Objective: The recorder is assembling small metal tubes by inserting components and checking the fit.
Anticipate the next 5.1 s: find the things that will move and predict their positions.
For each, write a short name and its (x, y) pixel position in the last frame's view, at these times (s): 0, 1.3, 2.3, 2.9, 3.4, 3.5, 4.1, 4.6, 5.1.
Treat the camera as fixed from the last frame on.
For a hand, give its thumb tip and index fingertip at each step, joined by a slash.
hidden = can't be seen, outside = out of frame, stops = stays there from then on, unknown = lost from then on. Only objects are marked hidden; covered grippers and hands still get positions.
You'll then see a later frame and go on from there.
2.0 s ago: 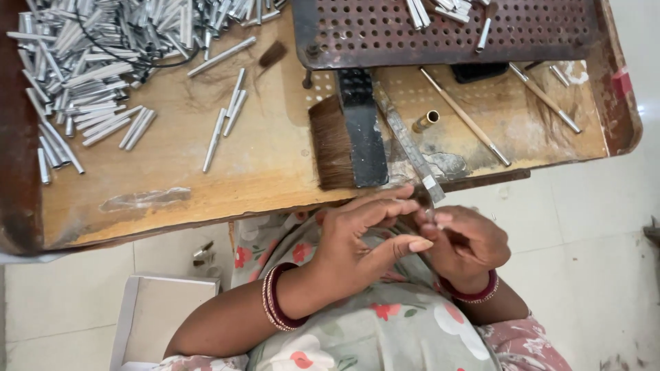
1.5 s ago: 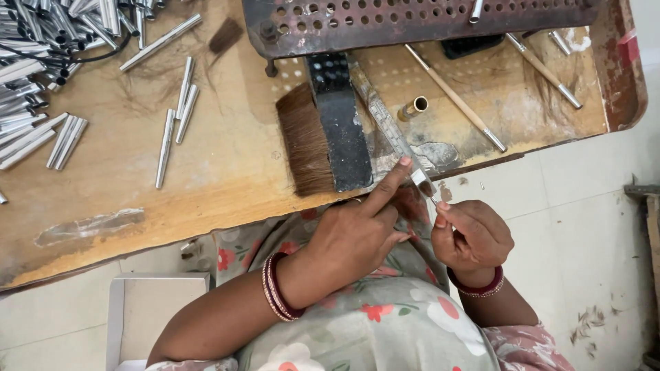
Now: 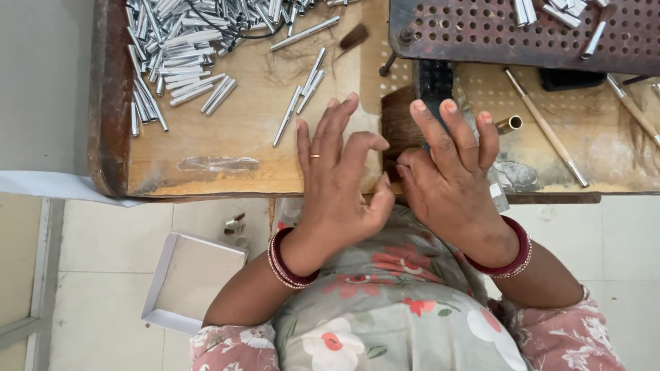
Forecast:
short brass cylinder cup: (506, 126) (506, 126) (525, 128) (515, 132) (509, 134) (515, 131) (482, 133) (502, 124) (519, 120)
tuft of brown bristles: (393, 170) (449, 204) (525, 130) hidden hidden hidden hidden hidden hidden
left hand: (381, 178)/(376, 139) (445, 206)/(440, 211) (515, 161)/(553, 70) (483, 152)/(526, 86) (476, 137)/(470, 118) (433, 141)/(414, 155) (334, 134)/(319, 140) (359, 127)/(345, 117) (391, 129)/(381, 113)
right hand: (403, 165)/(408, 164) (456, 209)/(466, 200) (540, 128)/(538, 127) (510, 152)/(526, 127) (499, 142)/(530, 119) (498, 135)/(521, 125) (478, 138)/(497, 127) (486, 132)/(507, 123) (501, 126)/(528, 116)

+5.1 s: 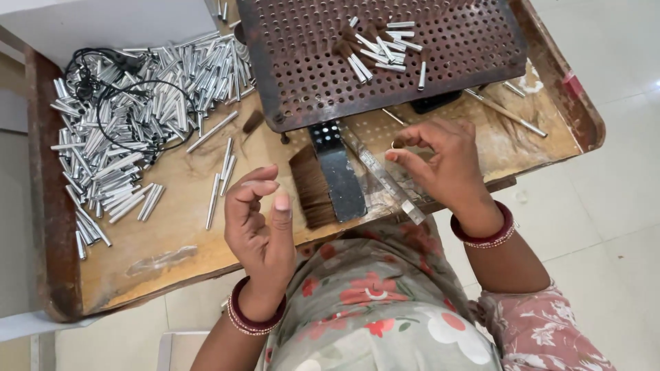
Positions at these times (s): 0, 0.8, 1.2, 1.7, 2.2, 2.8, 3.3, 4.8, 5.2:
short brass cylinder cup: (397, 147) (383, 149) stops
thin wooden rod with metal tips: (406, 126) (406, 126) (406, 126) (406, 126) (406, 126) (406, 126) (406, 126) (406, 126) (423, 141)
small silver metal tube: hidden hidden hidden hidden (188, 176) (366, 236) (366, 239) (358, 204) (308, 214)
tuft of brown bristles: hidden (397, 202) (380, 211) (412, 197) (398, 199) (386, 232) (381, 236) hidden hidden
left hand: (283, 196)/(271, 187) (382, 206)/(383, 199) (375, 215)/(376, 220) (204, 190)/(203, 168) (177, 198)/(176, 183) (356, 238)/(351, 228) (353, 244)/(351, 230) (315, 215)/(319, 199) (315, 221)/(311, 216)
right hand: (386, 156)/(404, 141) (419, 198)/(415, 193) (385, 225)/(390, 205) (420, 200)/(430, 183) (403, 197)/(411, 189) (397, 228)/(393, 221) (370, 243)/(380, 224) (370, 216)/(374, 202) (425, 147)/(436, 139)

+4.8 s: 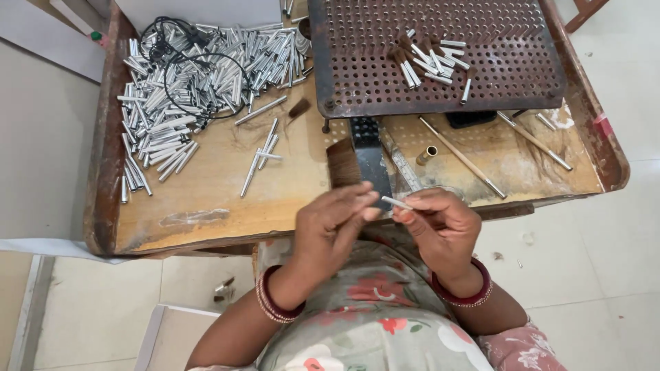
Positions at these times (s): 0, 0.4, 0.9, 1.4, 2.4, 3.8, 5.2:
thin wooden rod with metal tips: (462, 158) (461, 160) (412, 222) (445, 174) (475, 149) stops
small silver metal tube: (397, 203) (350, 203) (342, 194) (352, 199) (392, 245) (443, 238) hidden
tuft of brown bristles: hidden hidden hidden (334, 192) (378, 234) (436, 225) hidden
left hand: (355, 206)/(363, 191) (356, 210)/(353, 206) (340, 199)/(340, 192) (354, 205)/(350, 201) (371, 227)/(374, 228) (415, 266)/(401, 252) (363, 217)/(341, 151)
right hand: (407, 216)/(412, 204) (463, 165)/(476, 159) (426, 227)/(434, 222) (450, 183)/(459, 183) (397, 254)/(404, 240) (451, 246)/(448, 236) (407, 173)/(413, 164)

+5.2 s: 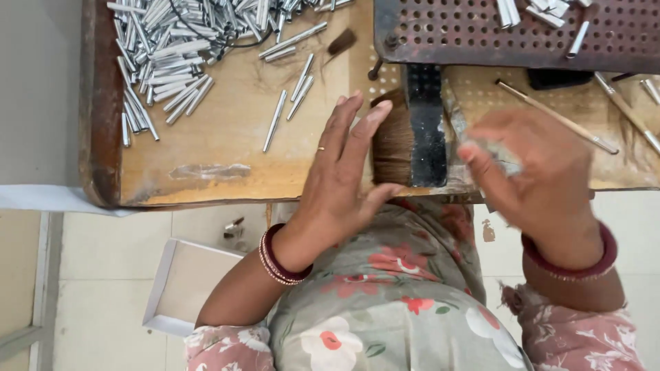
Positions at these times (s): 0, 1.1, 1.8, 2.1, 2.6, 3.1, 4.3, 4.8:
short brass cylinder cup: (488, 128) (488, 128) (488, 128) (488, 128) (488, 128) (488, 128) (507, 136) (508, 136)
tuft of brown bristles: hidden (391, 170) (442, 197) (527, 144) (512, 143) hidden hidden hidden
left hand: (397, 190)/(385, 109) (381, 181)/(377, 172) (444, 207)/(438, 212) (451, 220)/(438, 193) (487, 147)/(524, 88) (480, 158)/(527, 90) (363, 146)/(350, 138) (362, 142)/(348, 133)
right hand: (464, 147)/(473, 135) (400, 170)/(407, 167) (439, 212)/(449, 196) (554, 145)/(544, 151) (522, 132)/(529, 136) (476, 182)/(517, 121) (482, 143)/(501, 139) (480, 142)/(504, 136)

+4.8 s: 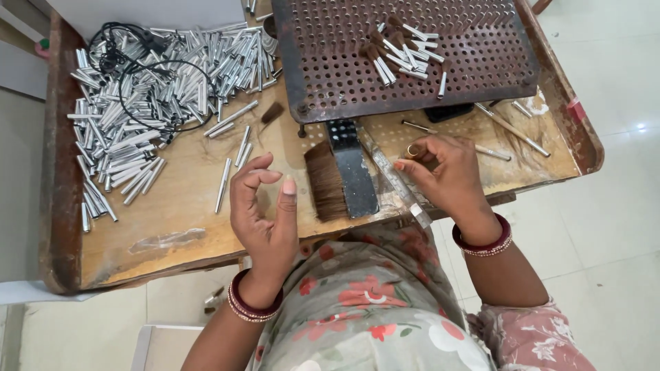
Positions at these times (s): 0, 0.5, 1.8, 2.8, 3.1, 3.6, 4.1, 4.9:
short brass cylinder cup: (414, 151) (404, 158) (392, 158) stops
small silver metal tube: hidden hidden hidden (378, 224) (372, 226) (374, 234) (368, 233) (371, 241)
tuft of brown bristles: hidden hidden (423, 198) (396, 223) (389, 225) (390, 234) (396, 232) hidden
left hand: (289, 182)/(275, 178) (324, 191)/(310, 184) (166, 178)/(165, 165) (364, 229)/(363, 215) (357, 229)/(357, 219) (361, 235)/(361, 225) (352, 237)/(355, 227) (364, 245)/(360, 236)
right hand: (397, 161)/(414, 152) (405, 156)/(412, 154) (431, 201)/(438, 187) (414, 220)/(403, 214) (405, 219)/(398, 220) (394, 223)/(401, 219) (410, 273)/(405, 206) (394, 305)/(380, 211)

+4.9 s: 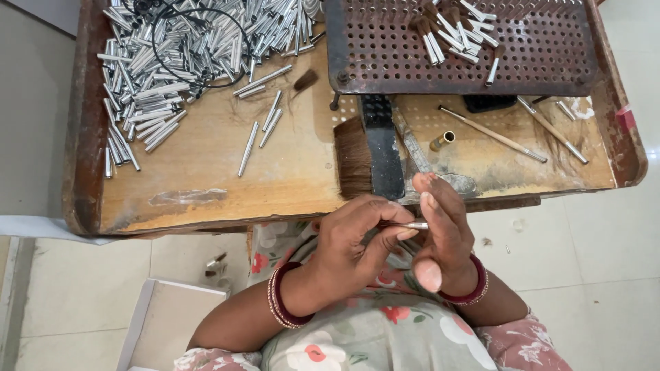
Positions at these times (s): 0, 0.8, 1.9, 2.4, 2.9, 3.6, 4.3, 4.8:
thin wooden rod with metal tips: (493, 134) (495, 144) (419, 212) (493, 145) stops
small silver metal tube: (412, 226) (372, 193) (356, 187) (380, 208) (410, 233) (403, 231) (460, 229) (471, 228)
tuft of brown bristles: hidden hidden (338, 177) (369, 203) (380, 211) (394, 222) (454, 215) (461, 214)
left hand: (402, 229)/(401, 219) (374, 201)/(372, 192) (353, 191)/(353, 187) (382, 214)/(374, 207) (390, 221)/(392, 218) (400, 235)/(395, 229) (425, 263)/(417, 243) (432, 266)/(418, 249)
right hand: (428, 293)/(428, 196) (484, 152)/(494, 141) (432, 218)/(443, 214) (448, 183)/(458, 164) (409, 237)/(414, 221) (398, 247)/(411, 237) (471, 236)/(467, 229) (479, 228)/(482, 226)

